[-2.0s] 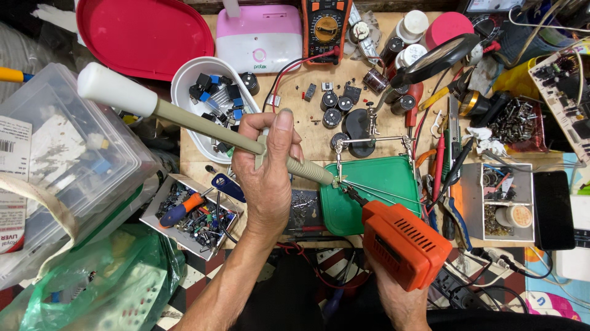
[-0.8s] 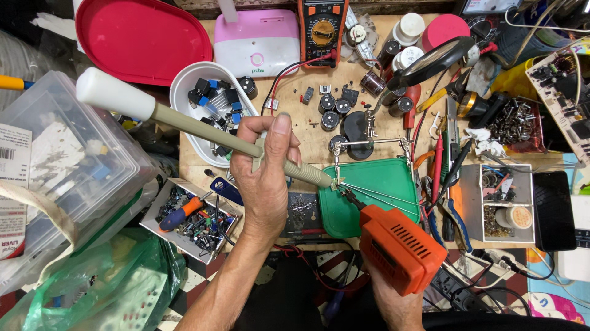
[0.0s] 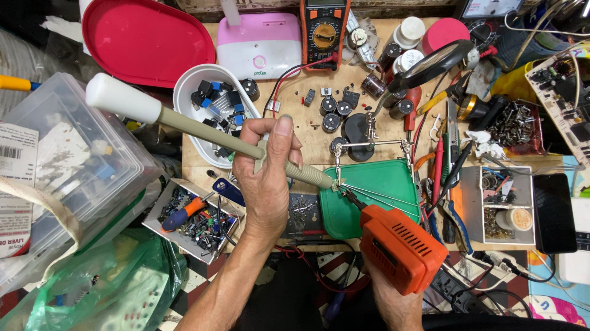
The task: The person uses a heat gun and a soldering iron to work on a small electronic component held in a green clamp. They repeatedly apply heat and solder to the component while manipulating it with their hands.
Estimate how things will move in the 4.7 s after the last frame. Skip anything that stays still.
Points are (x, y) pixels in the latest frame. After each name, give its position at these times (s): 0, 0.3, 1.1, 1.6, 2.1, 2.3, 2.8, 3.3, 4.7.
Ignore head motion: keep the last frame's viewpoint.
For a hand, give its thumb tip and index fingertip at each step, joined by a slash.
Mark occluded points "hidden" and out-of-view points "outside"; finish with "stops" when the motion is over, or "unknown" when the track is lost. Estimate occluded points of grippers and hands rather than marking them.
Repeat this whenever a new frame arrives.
beige desoldering pump with white cap: (227, 141) (226, 140) (226, 143) (223, 143) (225, 146) (224, 144) (212, 142) (217, 140) (244, 115)
left hand: (284, 123)/(285, 135) (283, 122)/(284, 136) (282, 124)/(283, 136) (276, 125)/(277, 134) (256, 135)/(289, 137) (262, 134)/(291, 136) (243, 127)/(273, 133) (253, 128)/(278, 134) (280, 108)/(295, 125)
right hand: (366, 245)/(381, 222) (365, 243)/(376, 222) (366, 244)/(380, 221) (365, 240)/(373, 223) (364, 240)/(373, 225) stops

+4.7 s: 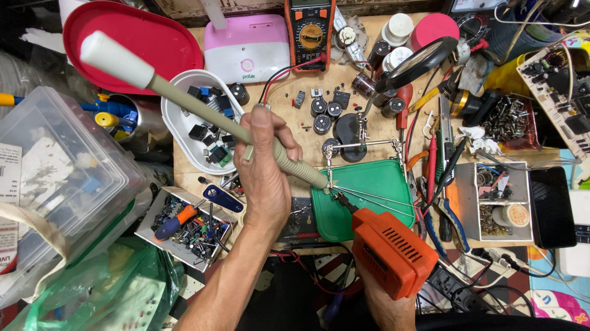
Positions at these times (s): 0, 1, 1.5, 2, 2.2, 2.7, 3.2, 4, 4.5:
beige desoldering pump with white cap: (224, 122) (141, 191) (190, 233) (260, 293) (334, 237) (389, 325) outside outside outside
orange soldering gun: (393, 251) (455, 273) (572, 282) (525, 219) (525, 213) stops
left hand: (260, 114)/(278, 130) (91, 172)/(132, 149) unknown
right hand: (355, 247)/(365, 229) (410, 261)/(430, 240) (531, 260)/(505, 257) (495, 212)/(475, 214) (500, 209)/(487, 213) outside outside/(413, 319) (472, 321)/(424, 326) outside

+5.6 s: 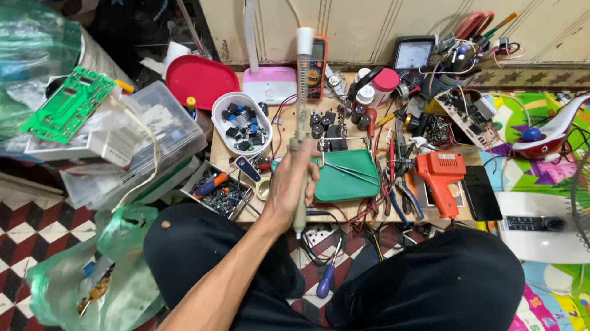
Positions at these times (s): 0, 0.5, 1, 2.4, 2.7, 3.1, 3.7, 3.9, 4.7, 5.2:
beige desoldering pump with white cap: (301, 138) (284, 163) (278, 160) (242, 136) (232, 127) (240, 136) (248, 140) stops
orange soldering gun: (440, 173) (440, 173) (440, 173) (427, 186) (383, 185) (377, 189) (374, 191) stops
left hand: (308, 143)/(318, 159) (268, 154)/(304, 159) (274, 156)/(289, 158) (260, 124)/(259, 130) (257, 114)/(259, 124) (270, 123)/(274, 126) (283, 125)/(279, 130) stops

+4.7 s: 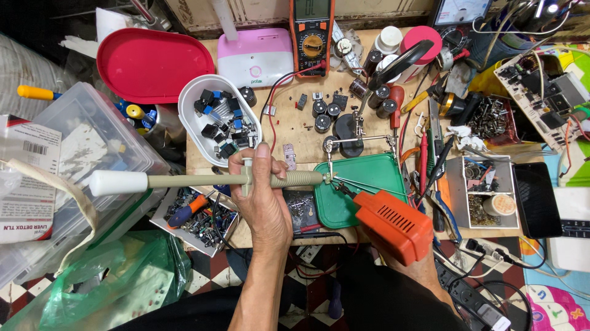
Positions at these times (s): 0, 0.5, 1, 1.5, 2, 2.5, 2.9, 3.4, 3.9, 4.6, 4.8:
beige desoldering pump with white cap: (212, 180) (211, 178) (213, 178) (216, 174) (221, 174) (224, 179) (229, 177) (231, 176) (214, 180) (225, 177) (219, 176)
orange soldering gun: (394, 225) (396, 221) (396, 222) (395, 224) (387, 236) (461, 259) (564, 259) (541, 251) (540, 252) (407, 231) (409, 232)
right hand: (375, 231)/(385, 203) (374, 234)/(383, 205) (373, 234)/(381, 208) (375, 233)/(387, 207) (376, 234)/(392, 207) (422, 253)/(453, 229) (506, 258)/(513, 257) (493, 251)/(502, 247) (487, 249)/(496, 252) (376, 234)/(396, 205) (375, 231)/(394, 201)

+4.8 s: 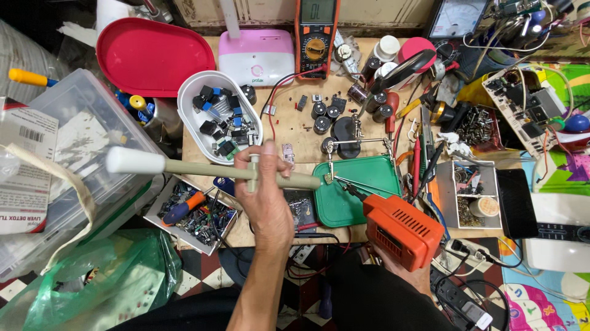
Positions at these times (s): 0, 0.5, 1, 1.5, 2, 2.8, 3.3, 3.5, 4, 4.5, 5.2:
beige desoldering pump with white cap: (221, 171) (322, 176) (320, 173) (318, 174) (301, 167) (218, 148) (223, 143) (226, 142) stops
orange soldering gun: (403, 230) (417, 234) (419, 235) (410, 235) (397, 231) (392, 225) (389, 227) (389, 227) (392, 227) stops
left hand: (268, 147)/(266, 149) (333, 195)/(325, 172) (329, 190)/(326, 177) (326, 187)/(322, 178) (316, 180)/(308, 168) (237, 139)/(258, 144) (255, 124)/(261, 141) (261, 123)/(266, 137) (265, 123)/(268, 137) (269, 122)/(271, 134) (261, 125)/(269, 133)
right hand: (367, 230)/(386, 202) (376, 237)/(393, 210) (379, 238)/(396, 212) (374, 242)/(388, 216) (372, 243)/(382, 217) (364, 234)/(370, 211) (366, 236)/(369, 215) (366, 238)/(372, 215) (364, 232)/(370, 213) (363, 233)/(372, 213) (364, 232)/(380, 202)

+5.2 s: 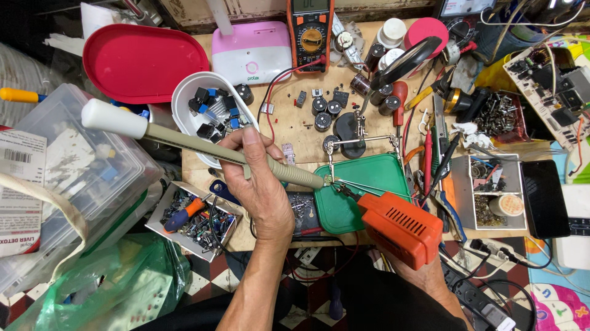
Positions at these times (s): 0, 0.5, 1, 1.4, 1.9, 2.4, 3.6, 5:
beige desoldering pump with white cap: (214, 150) (213, 148) (214, 151) (216, 156) (263, 201) (276, 202) (256, 234) (225, 214)
orange soldering gun: (401, 228) (405, 220) (402, 232) (529, 262) (549, 257) (541, 255) (414, 225) (408, 223)
left hand: (245, 131)/(257, 137) (244, 131)/(258, 138) (247, 131)/(259, 138) (243, 139)/(246, 147) (303, 184)/(296, 184) (318, 187)/(309, 187) (307, 202)/(294, 199) (277, 178)/(265, 174)
right hand: (368, 235)/(385, 203) (369, 227)/(387, 195) (387, 230)/(408, 196) (474, 254)/(503, 231) (507, 261)/(509, 260) (501, 256)/(504, 255) (382, 237)/(402, 200) (380, 236)/(390, 207)

